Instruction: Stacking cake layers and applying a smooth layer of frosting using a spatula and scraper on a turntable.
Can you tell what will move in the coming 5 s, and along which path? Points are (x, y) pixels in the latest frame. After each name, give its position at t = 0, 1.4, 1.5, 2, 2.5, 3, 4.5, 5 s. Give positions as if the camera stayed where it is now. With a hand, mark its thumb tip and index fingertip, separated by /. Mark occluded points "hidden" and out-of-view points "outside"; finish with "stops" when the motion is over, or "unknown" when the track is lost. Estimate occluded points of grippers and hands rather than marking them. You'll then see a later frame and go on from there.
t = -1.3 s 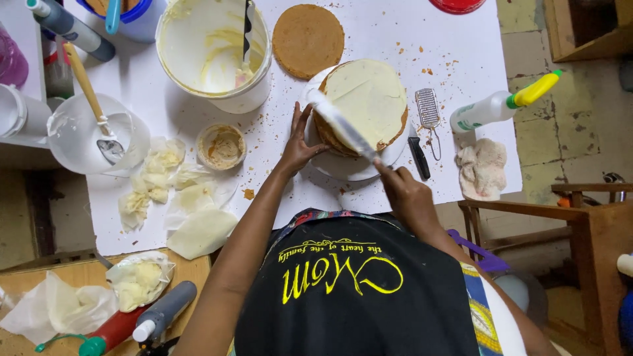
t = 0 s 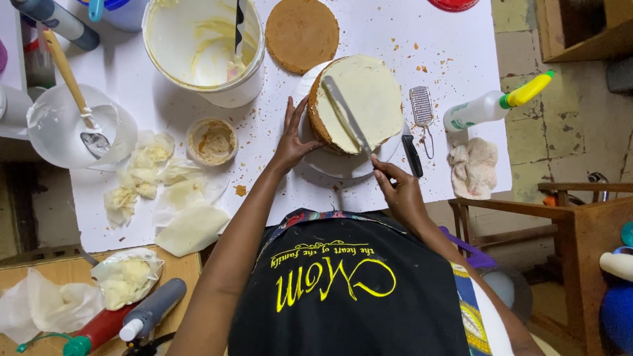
black-handled icing spatula: (354, 129) (199, 61) stops
round brown cake layer: (302, 35) (302, 35) (302, 35) (305, 30) outside (374, 87) (357, 95) (365, 91)
left hand: (328, 143)/(307, 97) (276, 83)/(276, 74) (297, 60)/(297, 52) (292, 43)/(286, 49) outside (350, 94)/(326, 83) (394, 126)/(381, 78) (382, 133)/(364, 87)
right hand: (373, 172)/(369, 165) (470, 169)/(481, 160) (478, 161)/(488, 167) (473, 169)/(487, 166) (474, 168)/(487, 166) (476, 171)/(487, 161) (486, 174)/(481, 164) (426, 119)/(426, 93)

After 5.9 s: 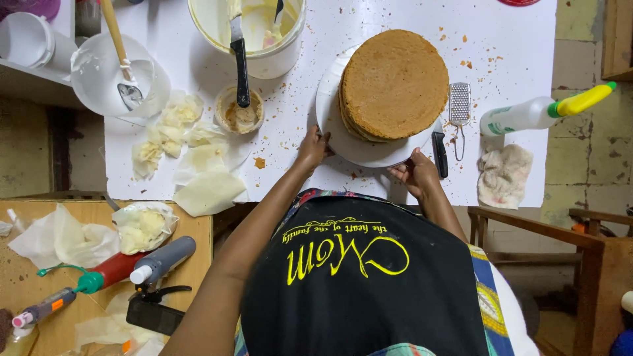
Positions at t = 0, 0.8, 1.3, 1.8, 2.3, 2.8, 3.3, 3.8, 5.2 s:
round brown cake layer: (396, 84) (392, 93) (394, 104) (388, 99) (392, 88) (392, 87) (390, 90) (398, 92) (404, 72)
white cake turntable: (371, 148) (366, 152) (348, 143) (365, 153) (370, 149) (366, 149) (365, 153) (367, 153) (335, 81)
left hand: (322, 138)/(319, 127) (321, 94)/(316, 86) (328, 81)/(325, 74) (328, 77)/(326, 72) (327, 113)/(322, 112) (358, 159)/(348, 157) (334, 140)/(329, 136) (327, 126)/(318, 120) (279, 110)/(285, 110)
right hand: (416, 152)/(404, 150) (438, 103)/(432, 98) (434, 104)/(423, 103) (436, 118)/(434, 104) (456, 113)/(443, 108) (430, 142)/(424, 146) (432, 136)/(428, 120) (433, 142)/(430, 126) (381, 180)/(377, 173)

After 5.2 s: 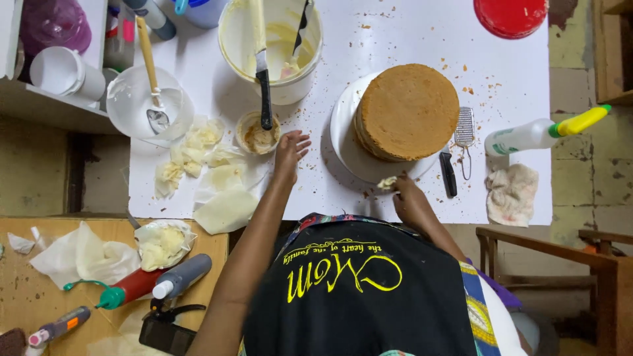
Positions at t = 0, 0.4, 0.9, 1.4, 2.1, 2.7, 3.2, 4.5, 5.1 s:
stained white cloth: (511, 195) (511, 195) (511, 195) (511, 195) (530, 180) (501, 178) (559, 174) (538, 222) (361, 208)
left hand: (295, 132)/(300, 132) (281, 142)/(284, 141) (283, 135)/(288, 135) (343, 160)/(344, 159) (381, 169)/(380, 173) (509, 194)/(488, 184) (577, 182)/(571, 173) (539, 212)/(563, 192) (342, 209)/(354, 195)
right hand: (392, 197)/(389, 189) (280, 95)/(277, 43) (278, 69)/(264, 48) (348, 131)/(351, 113) (568, 177)/(555, 186) (513, 182)/(512, 188) (564, 188)/(553, 187) (504, 220)/(496, 218) (388, 210)/(371, 204)

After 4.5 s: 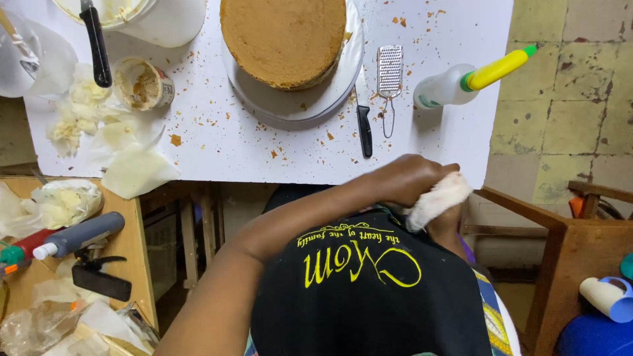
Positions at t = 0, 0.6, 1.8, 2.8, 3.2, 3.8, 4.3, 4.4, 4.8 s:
stained white cloth: (438, 200) (251, 175) (389, 154) (413, 63) (414, 94) (320, 142) (369, 128) (324, 149) (207, 145)
left hand: (434, 191)/(461, 169) (227, 178)/(236, 164) (378, 160)/(397, 151) (401, 75)/(415, 56) (369, 126)/(370, 120) (224, 164)/(227, 156) (176, 167)/(180, 161) (166, 170)/(168, 162) (125, 163)/(123, 154)
right hand: (396, 197)/(388, 194) (271, 182)/(250, 175) (417, 158)/(407, 149) (454, 46)/(447, 53) (415, 125)/(410, 115) (270, 163)/(258, 148) (333, 149)/(319, 141) (285, 178)/(270, 166) (157, 171)/(145, 162)

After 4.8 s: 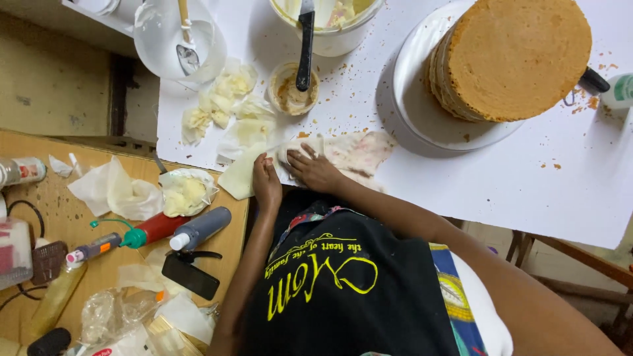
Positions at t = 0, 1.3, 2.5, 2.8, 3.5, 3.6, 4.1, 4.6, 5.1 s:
white cake turntable: (435, 117) (435, 117) (430, 125) (429, 123) (461, 134) (469, 136) (470, 135) (478, 138) (471, 137)
stained white cloth: (346, 158) (594, 162) outside stops
left hand: (268, 163)/(265, 154) (306, 149)/(289, 137) (386, 87)/(384, 88) (405, 96)/(397, 97) (428, 71)/(428, 57) (438, 70)/(453, 51) (463, 47)/(452, 50) (468, 61)/(451, 55) (438, 66)/(435, 56)
right hand: (292, 176)/(283, 165) (541, 145)/(546, 119) (508, 161)/(496, 153) (510, 168)/(499, 157) (515, 178)/(506, 165) (518, 175)/(514, 160) (495, 151)/(547, 111) (498, 147)/(538, 109) (501, 145)/(537, 107)

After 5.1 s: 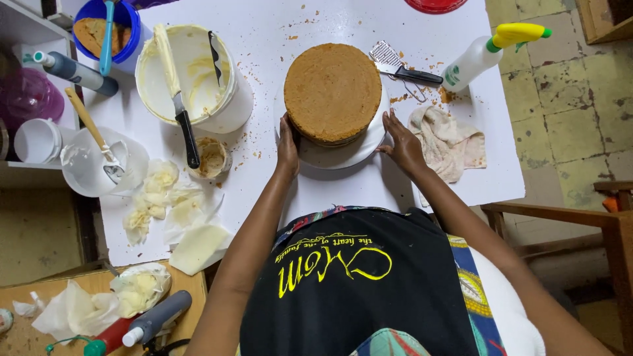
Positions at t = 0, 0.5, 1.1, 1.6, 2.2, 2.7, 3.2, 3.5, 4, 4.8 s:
small metal grater: (387, 56) (387, 56) (387, 54) (407, 56) (413, 64) (402, 91) (345, 122) (341, 120) (405, 87) (392, 81)
left hand: (280, 117)/(287, 108) (275, 143)/(267, 136) (297, 163)/(291, 157) (301, 160)/(297, 155) (302, 168)/(300, 163) (346, 139)/(312, 99) (351, 124)/(321, 86) (353, 123)/(324, 86) (361, 129)/(387, 96) (377, 100)/(378, 63)
right hand: (377, 151)/(383, 114) (410, 114)/(405, 105) (400, 94)/(412, 88) (431, 82)/(429, 97) (424, 105)/(417, 111) (424, 133)/(410, 147) (379, 155)/(383, 151) (369, 160)/(372, 142) (406, 118)/(400, 106) (384, 112)/(383, 94)

